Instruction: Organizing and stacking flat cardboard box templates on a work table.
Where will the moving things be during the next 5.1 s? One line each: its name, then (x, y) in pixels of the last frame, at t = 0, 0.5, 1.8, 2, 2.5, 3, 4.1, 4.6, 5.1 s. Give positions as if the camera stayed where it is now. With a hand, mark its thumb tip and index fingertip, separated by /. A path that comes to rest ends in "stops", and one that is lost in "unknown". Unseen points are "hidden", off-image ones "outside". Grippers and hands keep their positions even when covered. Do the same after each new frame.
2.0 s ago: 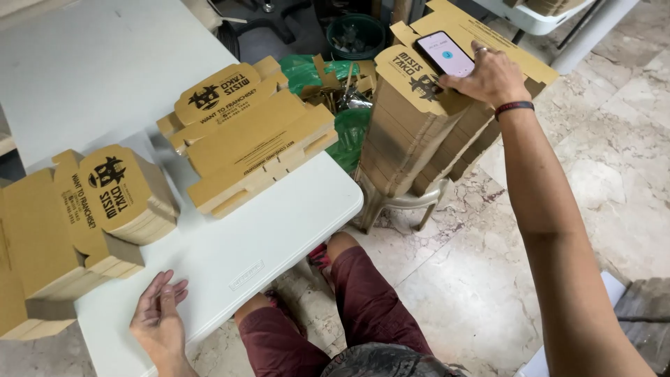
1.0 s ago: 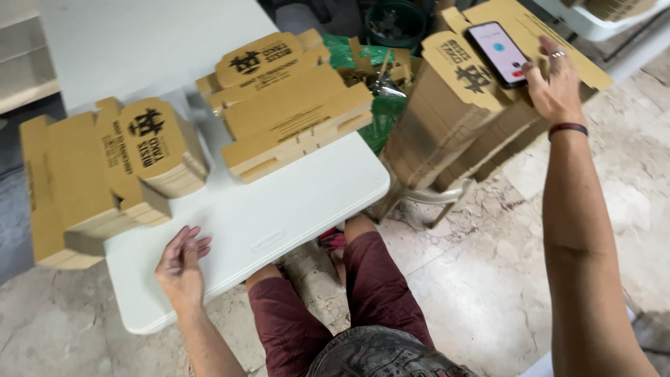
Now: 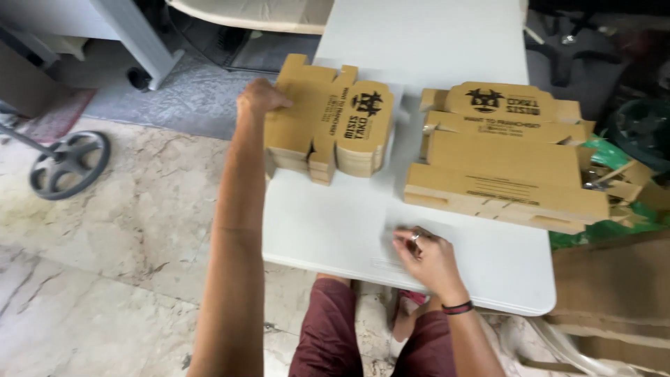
bundle of flat printed cardboard box templates: (322, 107) (322, 107) (323, 112) (327, 112) (325, 111) (319, 118) (294, 241) (344, 203) (382, 192)
left hand: (295, 106)/(268, 92) (298, 114)/(262, 86) (300, 109)/(267, 91) (303, 108)/(269, 89) (295, 93)/(283, 101) (284, 109)/(284, 106) (248, 267)/(246, 247) (304, 247)/(299, 235) (346, 225)/(328, 188)
right hand: (396, 242)/(396, 238) (401, 237)/(400, 229) (407, 236)/(406, 226) (409, 236)/(409, 226) (412, 235)/(412, 226) (414, 232)/(412, 227) (414, 259)/(393, 229) (397, 222)/(406, 190) (436, 205)/(427, 185)

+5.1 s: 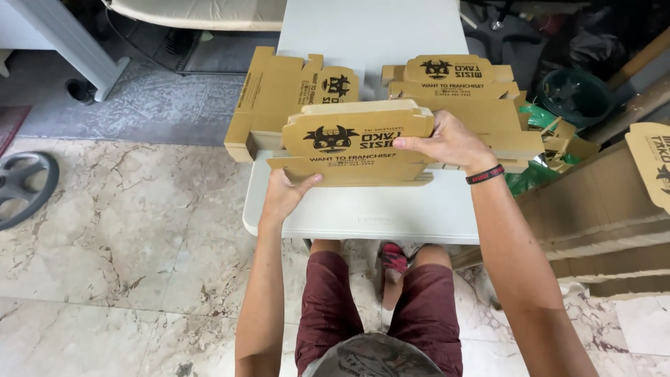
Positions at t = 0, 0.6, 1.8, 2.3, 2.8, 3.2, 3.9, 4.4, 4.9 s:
bundle of flat printed cardboard box templates: (354, 147) (368, 143) (372, 167) (360, 177) (364, 179) (371, 172) (376, 158) (385, 179) (325, 266)
left hand: (325, 185)/(305, 154) (344, 169)/(323, 148) (342, 193)/(335, 182) (338, 202)/(328, 184) (342, 203)/(333, 186) (341, 197)/(335, 188) (345, 183)/(332, 171) (290, 195)/(258, 177) unknown
right hand: (401, 145)/(391, 130) (425, 129)/(435, 140) (510, 88)/(514, 68) (530, 166)/(537, 128) (526, 160)/(538, 144) (529, 128)/(551, 79) (354, 140)/(364, 127) (351, 185)/(377, 168) (375, 251)/(392, 277)

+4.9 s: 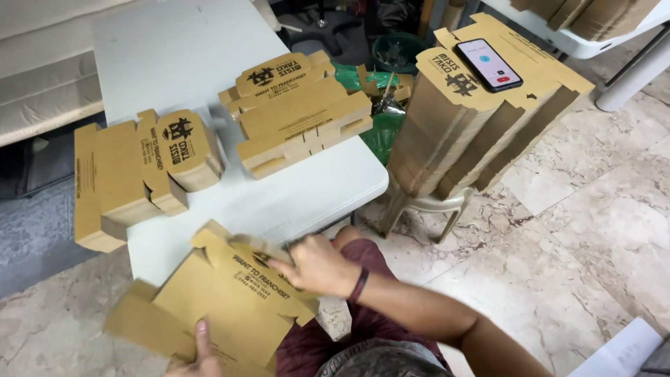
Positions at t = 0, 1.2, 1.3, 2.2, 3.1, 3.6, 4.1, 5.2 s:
bundle of flat printed cardboard box templates: (225, 304) (293, 345) (287, 348) (266, 331) (277, 341) (285, 349) (276, 358) (280, 362)
right hand: (267, 262)/(298, 275) (283, 284)/(313, 288) (274, 289)/(306, 290) (266, 295)/(303, 291) (272, 312)/(308, 290) (275, 316)/(307, 299) (263, 332)/(296, 311) (263, 348)/(293, 320)

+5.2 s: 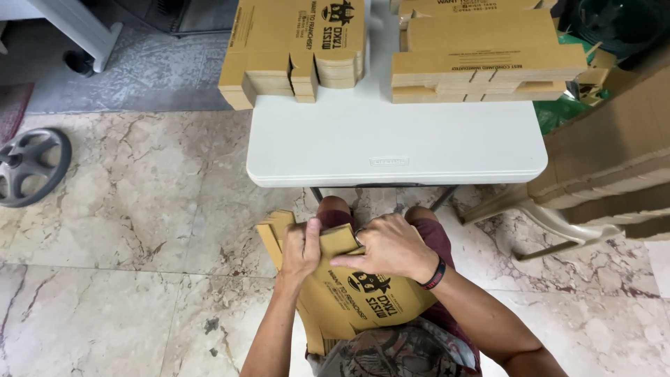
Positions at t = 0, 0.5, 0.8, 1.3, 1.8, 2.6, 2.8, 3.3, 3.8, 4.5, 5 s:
bundle of flat printed cardboard box templates: (343, 285) (346, 289) (346, 294) (337, 300) (336, 300) (336, 292) (336, 291) (336, 293) (337, 283) stops
left hand: (313, 222)/(315, 251) (297, 230)/(293, 262) (274, 243)/(287, 270) (245, 271)/(268, 292) (243, 276)/(270, 290) (248, 272)/(275, 287) (248, 272)/(275, 287) (249, 271)/(278, 286) (257, 261)/(273, 279) (253, 264)/(271, 283) (254, 266)/(271, 284)
right hand: (337, 266)/(369, 256) (425, 241)/(396, 236) (403, 292)/(402, 287) (393, 302)/(374, 296) (395, 300)/(374, 291) (391, 288)/(368, 268) (394, 289)/(369, 267) (392, 292)/(367, 266) (394, 267)/(376, 257) (391, 287)/(375, 265) (391, 281)/(372, 258)

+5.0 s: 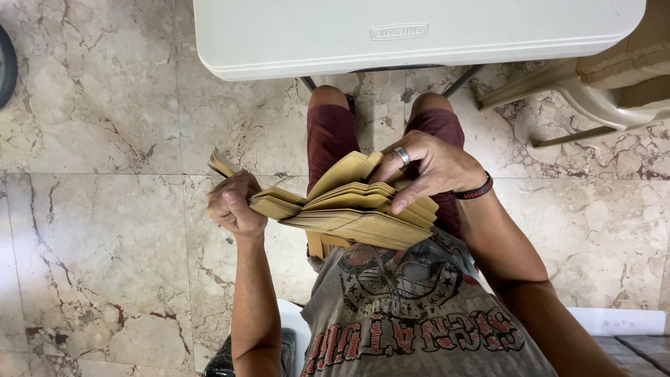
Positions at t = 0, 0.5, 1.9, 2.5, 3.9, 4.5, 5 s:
left hand: (228, 196)/(255, 210) (230, 191)/(254, 207) (230, 194)/(257, 207) (234, 192)/(258, 208) (229, 201)/(261, 210) (257, 165)/(273, 195) (281, 139)/(283, 178)
right hand: (391, 210)/(369, 184) (387, 238)/(359, 198) (390, 228)/(359, 194) (379, 203)/(384, 201) (371, 223)/(389, 214) (389, 178)/(362, 169) (379, 195)/(371, 143)

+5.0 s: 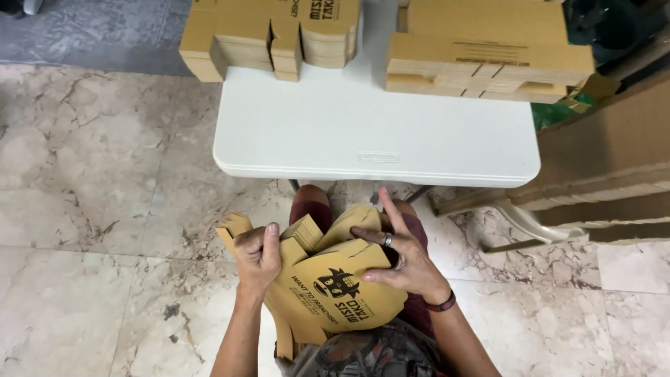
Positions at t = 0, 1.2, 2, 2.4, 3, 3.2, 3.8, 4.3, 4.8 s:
left hand: (273, 222)/(268, 259) (220, 268)/(232, 291) (230, 264)/(237, 286) (231, 268)/(238, 289) (234, 268)/(237, 288) (238, 266)/(242, 286) stops
right hand: (359, 279)/(354, 231) (360, 306)/(334, 255) (363, 265)/(334, 258) (358, 319)/(335, 261) (355, 293)/(342, 260) (361, 258)/(336, 261) (359, 319)/(338, 265) stops

